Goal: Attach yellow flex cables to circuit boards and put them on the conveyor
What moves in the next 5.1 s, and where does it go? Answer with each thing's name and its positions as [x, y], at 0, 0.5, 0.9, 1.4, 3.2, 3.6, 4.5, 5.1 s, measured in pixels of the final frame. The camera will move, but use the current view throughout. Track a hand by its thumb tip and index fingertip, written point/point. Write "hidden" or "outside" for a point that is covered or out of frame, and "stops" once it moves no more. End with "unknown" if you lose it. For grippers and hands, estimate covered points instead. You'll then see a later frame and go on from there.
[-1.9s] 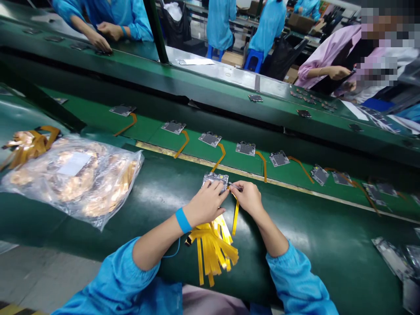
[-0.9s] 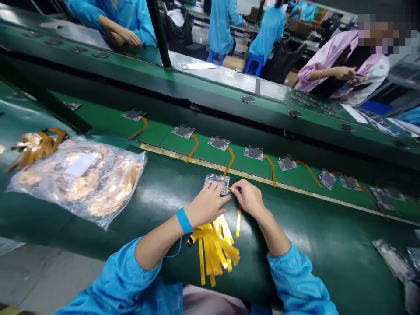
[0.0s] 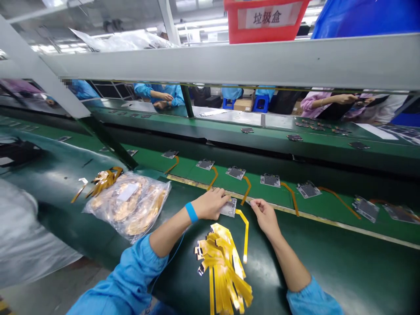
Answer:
gray circuit board: [225, 206] [222, 185] [222, 185] [217, 171] [221, 169] stops
yellow flex cable: [247, 230] [231, 207] [234, 205] [239, 183] [232, 158] stops
gray circuit board: hidden hidden hidden hidden outside [332, 243] [241, 213] [244, 216]
gray circuit board: hidden hidden hidden hidden outside [340, 250] [254, 218] [267, 224]
left hand: [218, 209]/[229, 200] [214, 195]/[222, 185] [214, 192]/[228, 181] [212, 178]/[220, 162] [221, 204]/[220, 199] [223, 204]/[223, 200] [222, 204]/[225, 201] [237, 219]/[244, 210]
right hand: [251, 201]/[250, 204] [251, 201]/[250, 205] [251, 201]/[249, 205] [250, 201]/[249, 206] outside [346, 262]/[336, 233] [255, 228]/[255, 203] [269, 234]/[268, 208]

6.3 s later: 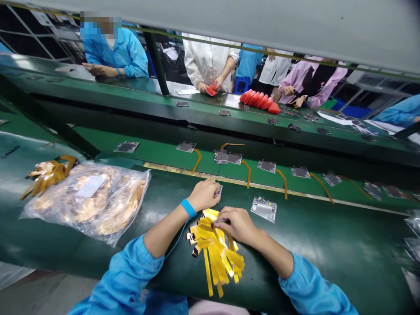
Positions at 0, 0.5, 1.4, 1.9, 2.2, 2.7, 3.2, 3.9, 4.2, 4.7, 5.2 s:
gray circuit board: [213, 190] [214, 190] [213, 190] [211, 190] [209, 189] [208, 190] [209, 190] [214, 189] [219, 190] [218, 153] [219, 152]
yellow flex cable: hidden [237, 225] [229, 216] [225, 218] [225, 218] [225, 217] [226, 218] [230, 215] [234, 215] [236, 156] [234, 150]
gray circuit board: [127, 147] [127, 147] [127, 147] [127, 147] [127, 147] [127, 147] [127, 147] [127, 147] [127, 147] [127, 147] [175, 154]
left hand: [217, 195]/[215, 195] [216, 194]/[217, 194] [211, 199]/[216, 196] [210, 204]/[217, 197] [212, 215]/[221, 199] [216, 218]/[223, 200] [217, 218]/[222, 200] [207, 199]/[215, 193] [207, 197]/[217, 191] [195, 162]/[197, 150] [171, 161]/[169, 155]
right hand: [215, 225]/[215, 226] [226, 211]/[226, 205] [225, 198]/[223, 199] [224, 198]/[223, 199] [224, 197]/[223, 199] [224, 197]/[223, 199] [223, 196]/[223, 198] [249, 188]/[247, 193] stops

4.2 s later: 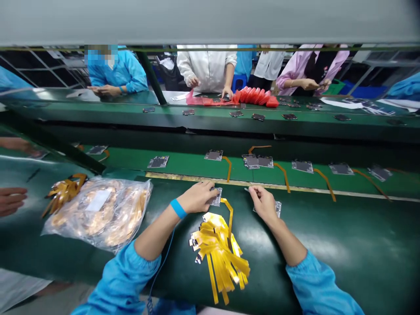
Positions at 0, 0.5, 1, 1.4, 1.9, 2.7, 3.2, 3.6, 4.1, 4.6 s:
gray circuit board: [212, 195] [202, 158] [209, 161] stops
yellow flex cable: [231, 219] [226, 159] [223, 154] stops
gray circuit board: [157, 162] [157, 162] [167, 163] [169, 163] [171, 162] [216, 197] stops
left hand: [209, 201]/[218, 194] [192, 167]/[194, 155] [170, 168]/[170, 162] [168, 170]/[170, 159] [171, 171]/[179, 154] [212, 204]/[223, 187] [222, 202]/[219, 201] [218, 200]/[218, 202] [213, 213]/[223, 204] [215, 218]/[224, 203]
right hand: [250, 188]/[248, 191] [250, 188]/[247, 191] [247, 189]/[247, 193] [247, 190]/[246, 193] [239, 197]/[240, 199] [223, 232]/[221, 232] [231, 208]/[234, 213] [233, 205]/[233, 208] [231, 197]/[231, 200] [232, 198]/[231, 201]

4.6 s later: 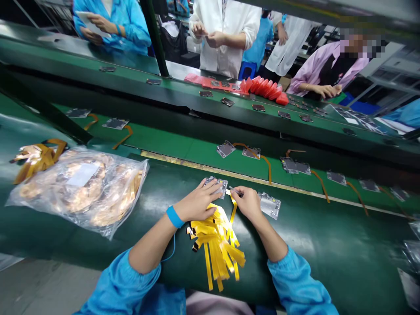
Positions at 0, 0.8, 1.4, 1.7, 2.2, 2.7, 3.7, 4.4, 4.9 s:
gray circuit board: [268, 205] [268, 205] [268, 205] [268, 205] [268, 205] [268, 205] [265, 206] [225, 191] [223, 192]
gray circuit board: [216, 187] [217, 186] [216, 186] [216, 186] [216, 186] [218, 188] [223, 150] stops
yellow flex cable: [234, 213] [233, 214] [232, 213] [233, 216] [233, 216] [235, 214] [244, 156] stops
left hand: [213, 208]/[223, 194] [214, 210]/[225, 194] [218, 212]/[229, 195] [219, 213]/[228, 195] [219, 212]/[228, 196] [214, 196]/[224, 189] [218, 179]/[222, 168] [220, 189]/[227, 181] [217, 199]/[226, 190]
right hand: [232, 191]/[231, 194] [230, 192]/[229, 195] [230, 192]/[229, 195] [230, 188]/[228, 193] [229, 192]/[229, 195] [255, 189]/[253, 192] [267, 211]/[272, 200] [226, 202]/[225, 199] [219, 223]/[219, 221]

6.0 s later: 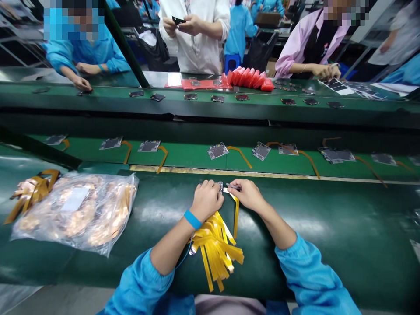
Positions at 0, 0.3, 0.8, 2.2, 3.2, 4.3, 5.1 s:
gray circuit board: [214, 188] [213, 190] [211, 190] [210, 190] [214, 190] [224, 146] [224, 146]
yellow flex cable: [236, 213] [235, 215] [234, 215] [233, 216] [236, 216] [248, 146] [248, 146]
left hand: [218, 193]/[217, 195] [214, 198]/[217, 198] [213, 208]/[218, 202] [220, 214]/[223, 200] [210, 197]/[216, 192] [204, 180]/[203, 176] [206, 189]/[206, 183]
right hand: [228, 190]/[228, 190] [227, 193]/[227, 194] [227, 194]/[227, 195] [228, 188]/[225, 192] [232, 182]/[230, 185] [230, 181]/[232, 176] [400, 237]/[411, 242]

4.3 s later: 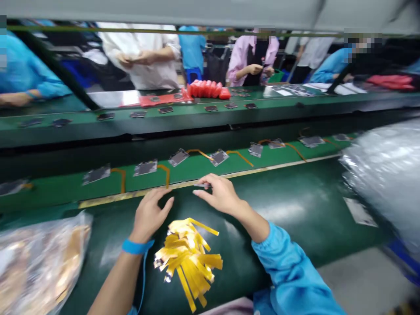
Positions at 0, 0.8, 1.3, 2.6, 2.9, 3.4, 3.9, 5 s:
gray circuit board: [360, 212] [351, 205] [336, 202] [156, 215] [157, 212] [169, 208] stops
yellow flex cable: hidden hidden hidden [191, 225] [206, 217] [207, 216] [207, 219] [208, 222]
left hand: [171, 197]/[171, 192] [176, 206]/[176, 199] [175, 204]/[178, 199] [174, 208]/[181, 199] [179, 206]/[181, 207] [186, 207]/[184, 211] [180, 213]/[183, 208] [182, 214]/[184, 207]
right hand: [195, 191]/[198, 186] [339, 200]/[347, 201] [331, 202]/[343, 203] [184, 228]/[188, 226] [188, 209]/[194, 209] [193, 201]/[197, 202] [194, 204]/[196, 204] [195, 205]/[195, 205]

